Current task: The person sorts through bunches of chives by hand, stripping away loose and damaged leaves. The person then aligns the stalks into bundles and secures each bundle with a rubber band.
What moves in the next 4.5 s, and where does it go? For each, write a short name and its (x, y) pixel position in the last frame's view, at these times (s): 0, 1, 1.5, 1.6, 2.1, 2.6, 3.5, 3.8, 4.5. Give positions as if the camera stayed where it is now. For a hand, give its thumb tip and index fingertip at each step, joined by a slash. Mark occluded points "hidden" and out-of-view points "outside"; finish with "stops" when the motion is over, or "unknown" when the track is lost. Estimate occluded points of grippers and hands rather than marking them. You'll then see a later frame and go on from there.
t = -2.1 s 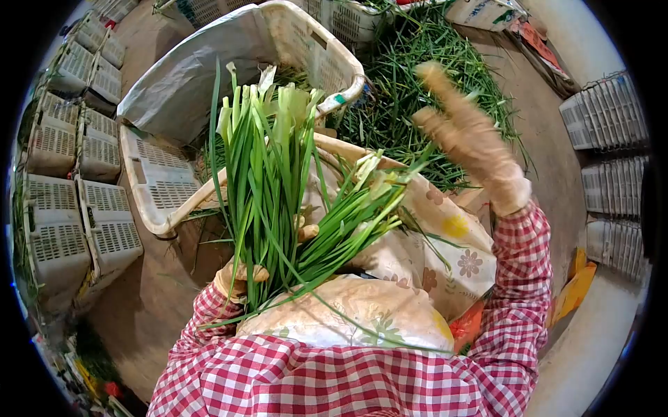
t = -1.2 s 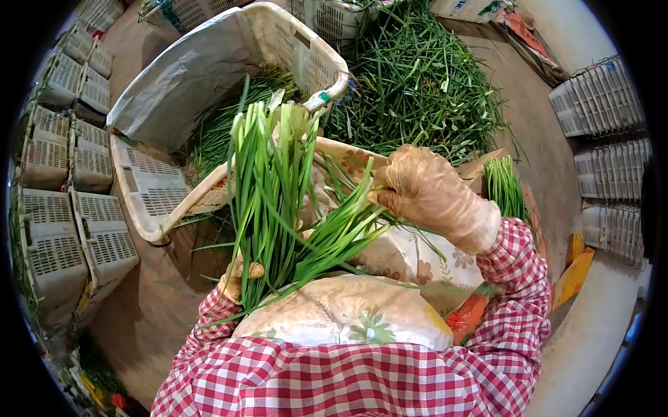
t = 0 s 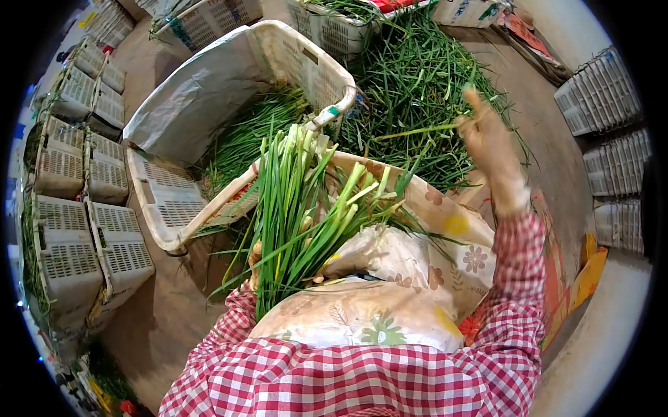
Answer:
right hand: (460, 111)/(468, 90) (480, 86)/(488, 64) (378, 164)/(370, 130) (415, 130)/(409, 84) (383, 166)/(376, 120) (399, 166)/(402, 145) (358, 241)/(346, 226) (478, 210)/(470, 175) (336, 190)/(345, 122)

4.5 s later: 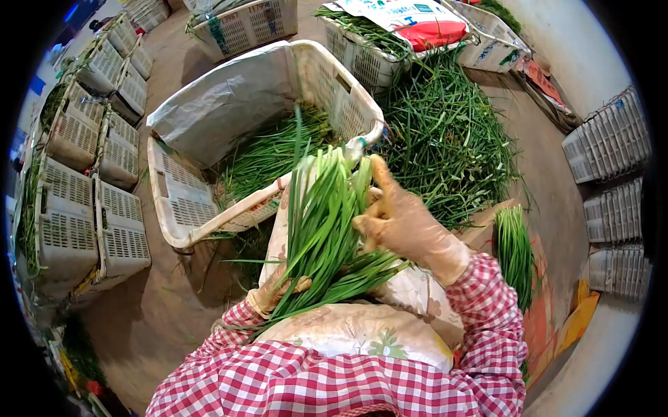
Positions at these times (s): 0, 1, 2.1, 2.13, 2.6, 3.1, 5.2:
bunch of long green chives: (326, 235) (328, 245) (330, 247) (330, 247) (328, 250) (334, 246) (339, 236)
left hand: (299, 268)/(319, 250) (282, 274)/(301, 256) (290, 281)/(313, 266) (291, 281)/(314, 266) (289, 281)/(311, 266) (300, 271)/(322, 253) (326, 279)/(331, 252)
right hand: (365, 217)/(380, 156) (526, 81)/(529, 81) (372, 214)/(382, 196) (365, 233)/(377, 216) (438, 117)/(440, 114) (396, 209)/(398, 208) (478, 170)/(456, 180)

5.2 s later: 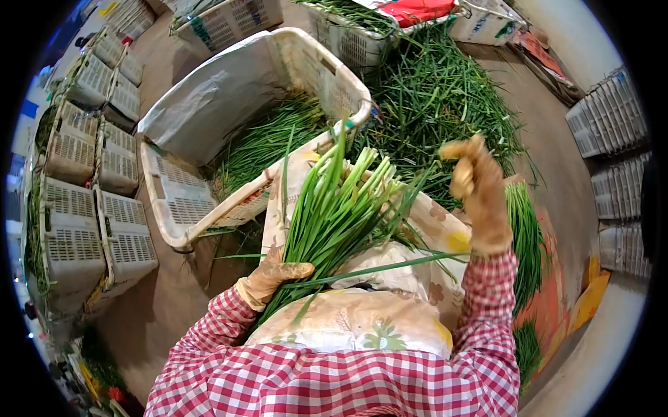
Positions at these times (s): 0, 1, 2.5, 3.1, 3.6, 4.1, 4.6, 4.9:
bunch of long green chives: (326, 224) (305, 225) (304, 227) (305, 218) (315, 218) (331, 228) stops
left hand: (313, 270)/(320, 240) (281, 249)/(307, 246) (242, 255)/(295, 231) (242, 232)/(302, 215) (297, 263)/(304, 226) (302, 267)/(311, 240) (303, 269)/(313, 243) (301, 259)/(318, 241)
right hand: (471, 143)/(447, 156) (306, 231)/(311, 221) (429, 116)/(423, 108) (304, 290)/(310, 294) (403, 149)/(395, 146) (390, 168)/(387, 170) (397, 161)/(393, 174) (395, 162)/(394, 165)

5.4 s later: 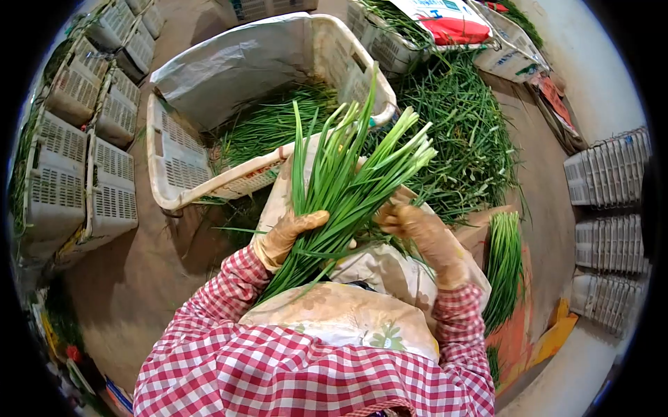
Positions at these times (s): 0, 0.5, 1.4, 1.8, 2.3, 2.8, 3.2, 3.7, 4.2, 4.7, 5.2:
bunch of long green chives: (342, 193) (442, 150) (431, 213) (433, 215) (424, 214) (434, 223) (446, 222) (440, 213) (428, 210) (427, 219) (428, 218)
left hand: (326, 215)/(341, 202) (413, 236)/(424, 181) (413, 157)/(457, 154) (429, 175)/(458, 140) (408, 148)/(447, 142) (438, 186)/(458, 153) (451, 199)/(462, 143) (433, 182)/(461, 143) (437, 172)/(446, 142) (444, 184)/(436, 141) (423, 157)/(442, 145)
right hand: (410, 207)/(394, 208) (421, 166)/(412, 156) (437, 276)/(403, 226) (513, 143)/(491, 128) (473, 131)/(462, 128) (444, 211)/(448, 209) (465, 182)/(466, 185) (443, 179)/(444, 183) (568, 107)/(563, 100) (431, 151)/(439, 149) (542, 80)/(542, 71)

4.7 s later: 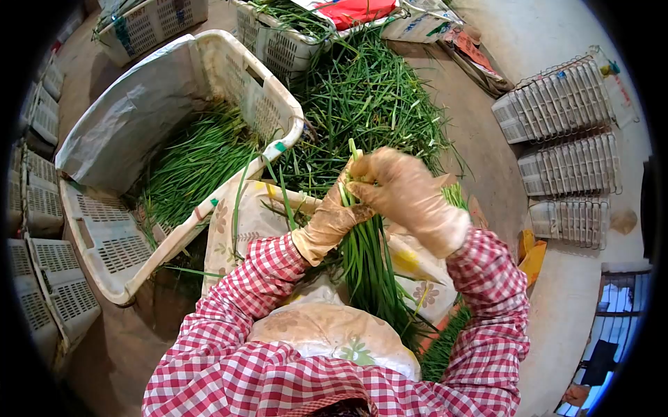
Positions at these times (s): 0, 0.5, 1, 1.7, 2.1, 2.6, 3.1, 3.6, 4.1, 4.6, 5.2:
bunch of long green chives: (367, 248) (369, 251) (396, 259) (381, 268) (389, 273) (460, 230) (439, 191) (580, 243) (499, 242) (477, 225) (482, 230)
left hand: (377, 210)/(357, 155) (347, 194)/(365, 159) (384, 224)/(409, 178) (379, 196)/(375, 158) (386, 203)/(387, 181) (498, 122)/(501, 110) (462, 281)/(469, 281) (605, 234)/(610, 221) (477, 172)/(475, 177) (427, 242)/(423, 247) (483, 217)/(484, 215)
right hand: (355, 183)/(363, 175) (488, 83)/(488, 71) (355, 101)/(334, 91) (362, 236)/(366, 230) (361, 242)/(370, 242) (498, 225)/(503, 207) (397, 255)/(426, 223) (539, 212)/(569, 193) (498, 253)/(505, 241) (446, 228)/(472, 217) (444, 230)/(471, 223)

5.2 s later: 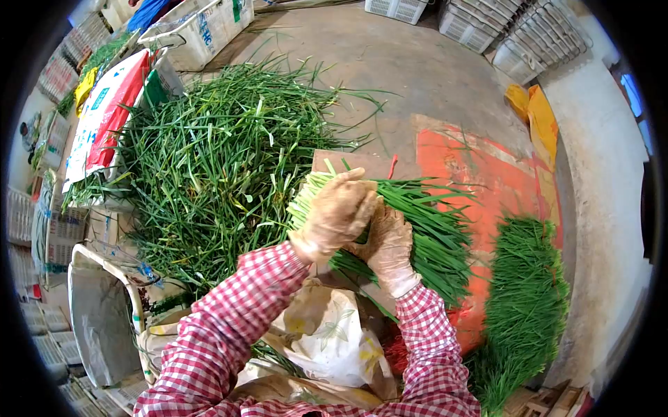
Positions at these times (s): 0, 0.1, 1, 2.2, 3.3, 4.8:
bunch of long green chives: (388, 214) (388, 214) (388, 214) (345, 221) (400, 231) (370, 225)
neat stack of trimmed chives: (397, 229) (397, 229) (397, 229) (355, 233) (396, 244) (375, 238)
left hand: (368, 197)/(371, 190) (371, 205)/(372, 192) (371, 192)/(362, 180) (380, 288)/(399, 253) (379, 204)/(379, 179) (312, 204)/(322, 188)
right hand: (344, 244)/(382, 198) (348, 246)/(383, 198) (441, 179)/(434, 188) (331, 200)/(340, 179) (559, 309)/(574, 293) (423, 191)/(408, 189)

